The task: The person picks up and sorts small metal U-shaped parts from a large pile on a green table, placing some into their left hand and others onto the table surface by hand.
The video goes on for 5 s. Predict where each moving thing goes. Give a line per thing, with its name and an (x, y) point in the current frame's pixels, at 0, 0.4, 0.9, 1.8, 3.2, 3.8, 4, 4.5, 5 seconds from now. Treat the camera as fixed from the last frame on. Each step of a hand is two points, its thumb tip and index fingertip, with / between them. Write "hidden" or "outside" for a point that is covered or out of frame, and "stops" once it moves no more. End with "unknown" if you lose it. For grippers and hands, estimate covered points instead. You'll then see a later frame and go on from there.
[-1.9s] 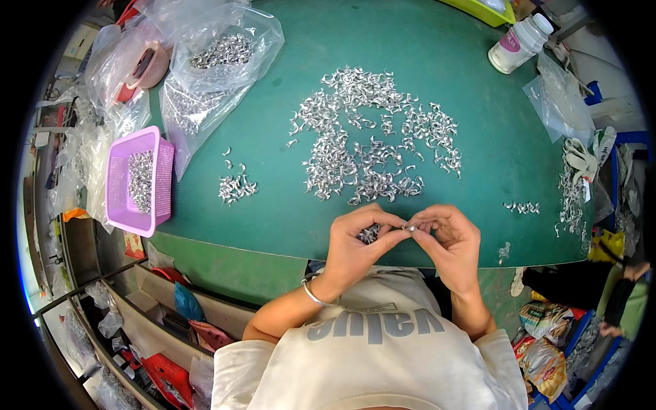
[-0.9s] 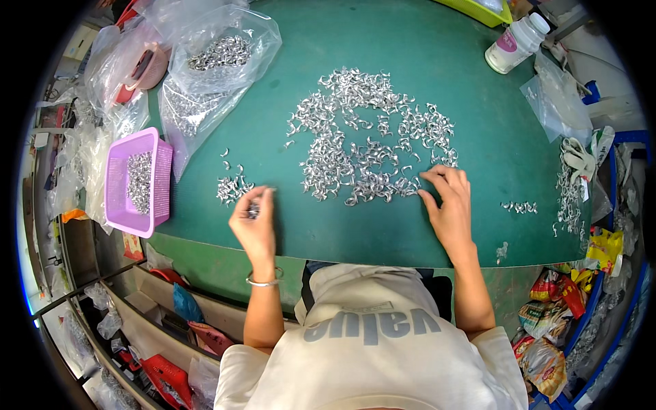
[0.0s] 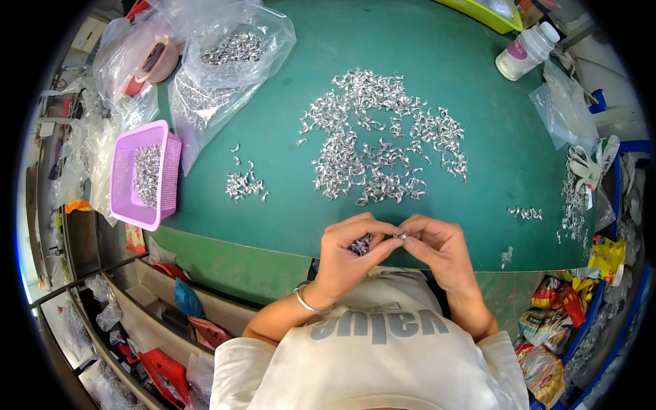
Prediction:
handful of small metal U-shaped parts: (361, 245) (369, 238) (369, 246) (379, 231) (292, 213) (373, 237) (368, 238) (362, 236) (257, 214)
small metal U-shaped part: hidden hidden (425, 194) (407, 226) hidden hidden hidden hidden hidden
small metal U-shaped part: hidden hidden hidden hidden (423, 195) (401, 228) (402, 233) (399, 233) hidden
left hand: (396, 243)/(396, 231) (396, 240)/(394, 238) (381, 216)/(390, 229) (400, 230)/(404, 226) (310, 197)/(314, 198) (401, 240)/(404, 222) (398, 241)/(399, 230) (389, 235)/(389, 231) (265, 192)/(270, 188)
right hand: (406, 241)/(398, 234) (405, 247)/(399, 241) (430, 199)/(432, 192) (407, 237)/(409, 226) (425, 207)/(427, 197) (409, 228)/(402, 223) (409, 232)/(401, 229) (407, 228)/(399, 227) (422, 200)/(425, 185)

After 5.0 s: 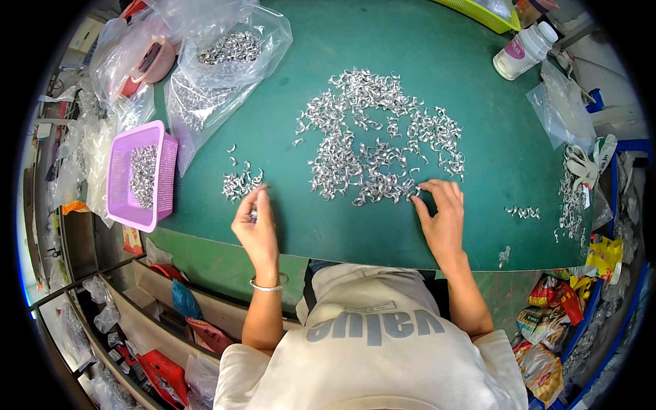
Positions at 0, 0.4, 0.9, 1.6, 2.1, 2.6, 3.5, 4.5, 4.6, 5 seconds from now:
handful of small metal U-shaped parts: (253, 215) (360, 229) (364, 235) (373, 253) (376, 244) (389, 250) (377, 232) (376, 226) (376, 227) (372, 231)
small metal U-shaped part: (416, 192) (400, 218) (402, 235) hidden hidden hidden hidden hidden hidden hidden
small metal U-shaped part: hidden hidden hidden hidden hidden hidden hidden (429, 198) (423, 206) (412, 225)
left hand: (262, 193)/(267, 188) (384, 222)/(391, 210) (392, 233)/(394, 228) (387, 226)/(395, 235) (396, 227)/(406, 231) (408, 226)/(416, 236) (407, 232)/(406, 227) (402, 223)/(403, 219) (404, 228)/(404, 212) (402, 229)/(402, 223)
right hand: (419, 199)/(422, 185) (410, 226)/(400, 214) (404, 238)/(403, 223) (408, 230)/(410, 223) (404, 209)/(409, 179) (447, 154)/(450, 148) (419, 225)/(411, 217) (434, 199)/(435, 197) (428, 207)/(430, 206) (417, 224)/(421, 221)

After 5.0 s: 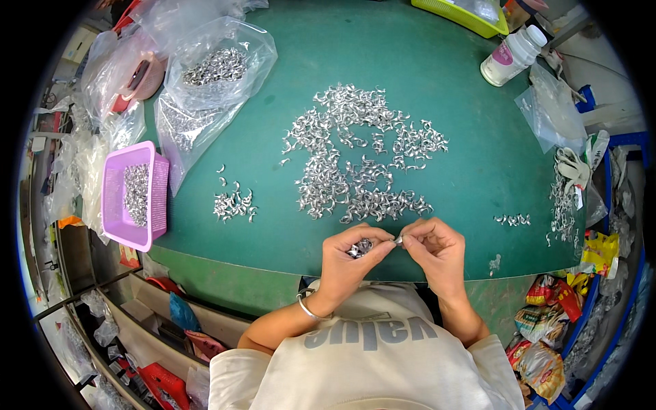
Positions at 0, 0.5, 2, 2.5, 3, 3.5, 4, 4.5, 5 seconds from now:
handful of small metal U-shaped parts: (360, 248) (369, 264) (369, 257) (365, 238) (365, 246) (370, 262) (365, 240) (363, 246) (363, 251)
small metal U-shaped part: hidden hidden (412, 207) (398, 228) (396, 242) hidden hidden hidden hidden
small metal U-shaped part: hidden hidden hidden hidden hidden hidden (402, 224) (399, 241) (399, 245)
left hand: (389, 245)/(388, 239) (380, 243)/(386, 251) (388, 244)/(398, 248) (386, 235)/(390, 225) (392, 243)/(390, 242) (382, 241)/(390, 245) (387, 240)/(392, 231) (389, 244)/(393, 241) (393, 253)/(392, 248)
right hand: (404, 240)/(408, 237) (440, 202)/(441, 189) (414, 213)/(419, 201) (405, 235)/(398, 221) (401, 245)/(398, 235) (415, 202)/(415, 189) (406, 223)/(408, 212) (402, 242)/(400, 230) (402, 242)/(397, 235)

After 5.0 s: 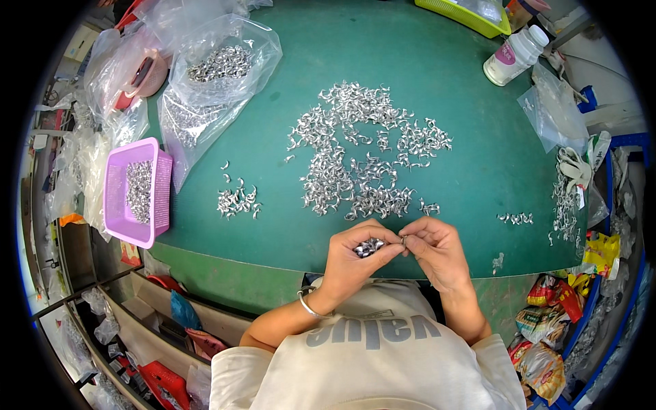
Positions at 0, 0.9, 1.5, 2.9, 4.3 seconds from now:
handful of small metal U-shaped parts: (368, 248) (377, 258) (369, 234) hidden (375, 287)
small metal U-shaped part: hidden (417, 171) (403, 231) hidden hidden
left hand: (398, 250)/(396, 245) (388, 226)/(393, 247) (393, 229)/(397, 224) (373, 215)/(375, 215) (410, 284)/(418, 273)
right hand: (407, 239)/(402, 232) (426, 175)/(428, 169) (410, 231)/(405, 222) (407, 162)/(422, 132) (428, 283)/(435, 276)

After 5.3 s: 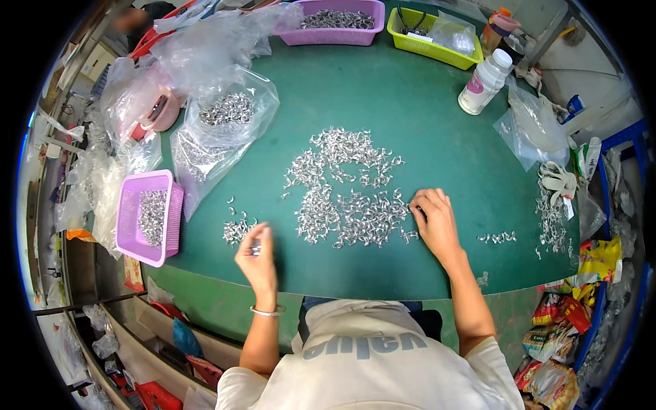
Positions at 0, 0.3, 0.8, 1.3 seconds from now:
handful of small metal U-shaped parts: (255, 249) (347, 255) (356, 261) (350, 266)
small metal U-shaped part: hidden (392, 240) (390, 256) (389, 261)
left hand: (266, 231)/(266, 225) (372, 254)/(371, 239) (384, 260)/(387, 253) (378, 267)/(377, 259)
right hand: (417, 208)/(417, 205) (398, 237)/(395, 234) (394, 255)/(393, 242) (394, 265)/(391, 254)

